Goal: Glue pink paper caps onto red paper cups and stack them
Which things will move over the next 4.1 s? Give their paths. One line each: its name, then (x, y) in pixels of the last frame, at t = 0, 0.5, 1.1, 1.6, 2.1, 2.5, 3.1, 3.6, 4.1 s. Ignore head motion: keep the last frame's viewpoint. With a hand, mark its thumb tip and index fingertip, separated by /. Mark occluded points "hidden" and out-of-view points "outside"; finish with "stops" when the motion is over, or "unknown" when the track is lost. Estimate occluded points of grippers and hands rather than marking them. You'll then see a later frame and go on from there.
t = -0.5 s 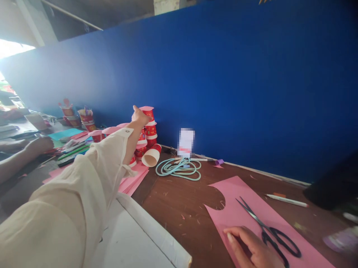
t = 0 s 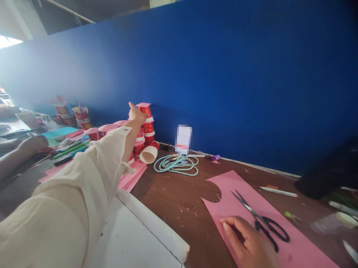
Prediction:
uncapped red paper cup: (148, 156) (148, 156) (148, 156) (148, 156) (149, 152) (148, 154) (152, 153) (151, 152) (159, 154)
uncapped red paper cup: (152, 150) (152, 150) (152, 150) (152, 150) (152, 150) (155, 150) (162, 151) (159, 149) hidden

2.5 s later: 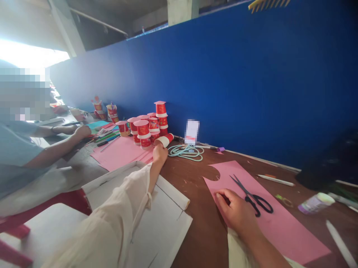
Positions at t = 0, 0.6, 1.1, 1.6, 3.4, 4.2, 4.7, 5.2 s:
uncapped red paper cup: (162, 141) (166, 141) (165, 140) (171, 139) (223, 182) (224, 183) (223, 178) (224, 174)
white glue pen: (341, 244) (341, 244) (341, 244) (341, 244) (341, 244) (326, 232) outside (250, 181)
left hand: (164, 148)/(164, 148) (163, 147)/(164, 145) (165, 146)/(165, 145) (170, 141)/(169, 141) (215, 179)/(221, 179) (215, 177)/(220, 178) stops
right hand: (219, 194)/(216, 195) (219, 193)/(216, 195) (219, 194)/(216, 195) (218, 193)/(216, 195) (317, 220)/(324, 217) (314, 221)/(338, 229) outside (254, 194)/(247, 179)

